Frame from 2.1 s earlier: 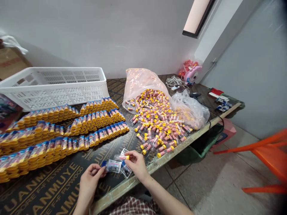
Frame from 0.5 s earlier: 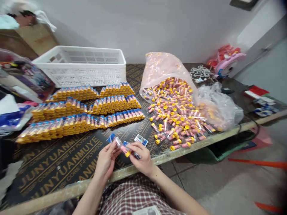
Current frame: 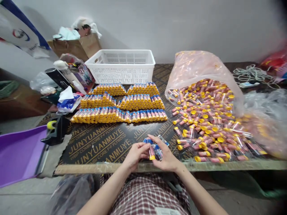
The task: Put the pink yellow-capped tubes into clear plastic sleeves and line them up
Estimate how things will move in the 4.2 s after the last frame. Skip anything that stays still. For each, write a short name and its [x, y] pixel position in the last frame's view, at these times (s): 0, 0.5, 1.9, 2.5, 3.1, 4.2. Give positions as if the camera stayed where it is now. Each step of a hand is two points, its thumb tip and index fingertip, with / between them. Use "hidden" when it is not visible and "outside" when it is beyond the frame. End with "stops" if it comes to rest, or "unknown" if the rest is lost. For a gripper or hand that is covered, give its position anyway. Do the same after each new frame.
clear plastic sleeve with blue top: hidden hidden [158, 135] [158, 135] [154, 138] [145, 129]
left hand: [188, 144]/[189, 148] [189, 146]/[190, 147] [170, 106]/[163, 108] [178, 140]/[177, 141] [180, 142]/[177, 143] [174, 130]/[174, 134]
right hand: [192, 157]/[185, 135] [193, 159]/[186, 137] [230, 142]/[228, 134] [285, 113]/[286, 109] [218, 137]/[213, 134] [199, 146]/[197, 139]

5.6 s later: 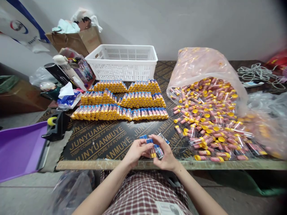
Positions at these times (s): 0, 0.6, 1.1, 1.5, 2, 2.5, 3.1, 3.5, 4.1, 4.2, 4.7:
pink tube with yellow cap: [152, 150] [125, 113] hidden hidden hidden hidden hidden hidden hidden hidden hidden
clear plastic sleeve with blue top: [151, 147] [124, 111] hidden hidden hidden hidden hidden hidden hidden hidden hidden
pink tube with yellow cap: hidden hidden hidden [179, 124] [162, 133] [160, 132] [157, 137] [155, 138] [150, 144] [152, 145] [154, 150]
clear plastic sleeve with blue top: hidden hidden [147, 140] [148, 139] [148, 131] [149, 132] [144, 132] [143, 133] [149, 140] [151, 142] [153, 146]
left hand: [190, 143]/[191, 143] [175, 110]/[168, 107] [181, 133]/[177, 133] [179, 136]/[177, 136] [181, 130]/[178, 130] [181, 131]/[178, 132] [178, 127]/[177, 129] [175, 126]/[174, 130] [187, 136]/[187, 137] [189, 139]/[190, 140] [191, 143]/[191, 145]
right hand: [193, 155]/[189, 135] [197, 141]/[202, 124] [214, 127]/[216, 123] [214, 126]/[216, 117] [201, 140]/[198, 135] [200, 142]/[197, 136] [198, 145]/[195, 138] [197, 147]/[193, 139] [194, 148]/[193, 134] [194, 150]/[193, 132] [194, 155]/[190, 135]

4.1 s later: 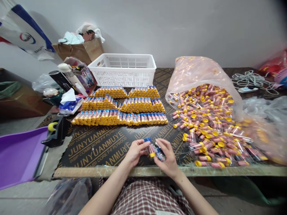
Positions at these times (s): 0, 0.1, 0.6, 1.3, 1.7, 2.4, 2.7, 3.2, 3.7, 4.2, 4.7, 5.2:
pink tube with yellow cap: [151, 149] [152, 151] [154, 155] [145, 117] hidden hidden hidden hidden hidden hidden hidden hidden
clear plastic sleeve with blue top: [149, 146] [151, 148] [153, 152] [145, 115] hidden hidden hidden hidden hidden hidden hidden hidden
pink tube with yellow cap: hidden hidden hidden hidden hidden [154, 141] [150, 142] [151, 150] [154, 152] [158, 118] [156, 111] hidden
clear plastic sleeve with blue top: hidden hidden hidden [145, 147] [143, 139] [139, 136] [141, 137] [149, 146] [152, 148] [157, 117] [156, 110] hidden
clear plastic sleeve with blue top: hidden hidden hidden hidden hidden hidden hidden hidden hidden [149, 146] [150, 137] [151, 136]
left hand: [187, 141]/[187, 142] [189, 144]/[190, 146] [191, 149]/[191, 150] [180, 146]/[177, 139] [174, 139]/[172, 138] [173, 130]/[173, 134] [172, 130]/[173, 134] [186, 142]/[186, 140] [191, 146]/[190, 144] [181, 144]/[176, 141] [176, 141]/[174, 142] [178, 140]/[174, 138]
right hand: [194, 153]/[193, 139] [194, 155]/[193, 138] [194, 160]/[190, 140] [183, 119]/[179, 106] [199, 119]/[196, 111] [197, 146]/[192, 138] [193, 149]/[189, 140] [191, 153]/[188, 134] [193, 156]/[188, 136] [194, 124]/[192, 109] [188, 120]/[186, 105] [229, 122]/[230, 119]

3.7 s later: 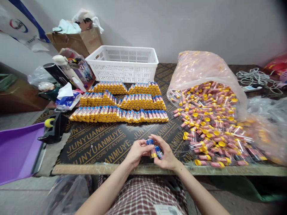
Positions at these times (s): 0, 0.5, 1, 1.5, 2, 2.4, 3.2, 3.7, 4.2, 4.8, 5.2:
pink tube with yellow cap: [153, 150] [157, 116] [156, 108] hidden hidden hidden hidden hidden hidden hidden hidden
clear plastic sleeve with blue top: [152, 147] [157, 114] [155, 107] hidden hidden hidden hidden hidden hidden hidden hidden
pink tube with yellow cap: hidden hidden hidden hidden [163, 132] [155, 137] [145, 145] [152, 151] [152, 150] [161, 113] hidden
clear plastic sleeve with blue top: hidden [148, 144] [149, 135] [150, 134] [144, 140] [134, 133] [138, 138] [150, 147] [151, 147] [160, 111] hidden
clear plastic sleeve with blue top: hidden hidden hidden hidden hidden hidden hidden hidden hidden [144, 139] [145, 132]
left hand: [191, 145]/[190, 143] [181, 142]/[176, 140] [176, 139]/[174, 140] [177, 138]/[174, 136] [174, 138]/[176, 138] [174, 130]/[173, 131] [180, 134]/[177, 131] [191, 144]/[190, 145] [191, 145]/[191, 145] [175, 140]/[170, 139] [173, 136]/[169, 137]
right hand: [193, 156]/[189, 135] [195, 123]/[193, 107] [189, 118]/[187, 102] [231, 121]/[232, 118] [203, 135]/[200, 130] [197, 143]/[195, 137] [191, 148]/[184, 142] [193, 155]/[189, 134] [192, 155]/[190, 134] [197, 118]/[195, 103] [203, 114]/[203, 102]

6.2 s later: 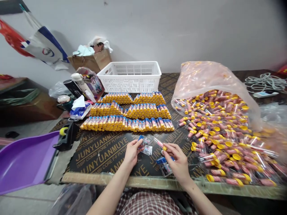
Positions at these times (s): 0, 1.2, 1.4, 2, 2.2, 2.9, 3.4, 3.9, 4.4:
pink tube with yellow cap: [160, 144] [157, 158] [158, 158] [166, 136] [169, 121] hidden hidden hidden hidden
clear plastic sleeve with blue top: [144, 140] [156, 155] [157, 155] [166, 134] [170, 119] hidden hidden hidden hidden
pink tube with yellow cap: hidden hidden hidden hidden hidden hidden [182, 130] [165, 143] [162, 156]
clear plastic sleeve with blue top: hidden hidden hidden [149, 145] [149, 145] [159, 137] [162, 135] [151, 141] [148, 146]
left hand: [180, 139]/[178, 140] [195, 153]/[195, 153] [195, 154]/[196, 155] [187, 147]/[183, 146] [178, 147]/[174, 146] [180, 146]/[177, 146] [179, 146]/[177, 146] [183, 141]/[181, 141] [181, 141]/[179, 145]
right hand: [202, 151]/[199, 144] [198, 165]/[192, 143] [199, 166]/[193, 144] [205, 143]/[203, 126] [208, 125]/[206, 111] [238, 143]/[238, 139] [216, 146]/[213, 136] [204, 154]/[201, 147] [202, 153]/[202, 140]

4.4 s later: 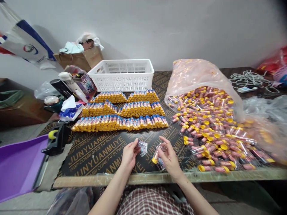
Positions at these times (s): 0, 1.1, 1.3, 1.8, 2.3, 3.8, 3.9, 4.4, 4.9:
pink tube with yellow cap: [157, 155] [160, 138] [162, 142] [155, 154] [154, 157] hidden hidden hidden hidden
clear plastic sleeve with blue top: [142, 145] [159, 133] [163, 138] [154, 151] [153, 153] hidden hidden hidden hidden
pink tube with yellow cap: hidden hidden hidden hidden hidden [183, 130] [182, 130] [175, 133] [178, 131]
left hand: [175, 138]/[174, 142] [184, 150]/[183, 146] [191, 156]/[190, 153] [190, 149]/[191, 148] [191, 149]/[191, 148] [174, 143]/[171, 145] [175, 144]/[172, 146] stops
right hand: [196, 148]/[196, 136] [190, 158]/[187, 142] [190, 162]/[188, 136] [196, 162]/[189, 139] [196, 163]/[190, 138] [220, 135]/[220, 135] [219, 134]/[218, 133] [210, 137]/[207, 132] [214, 141]/[211, 136]

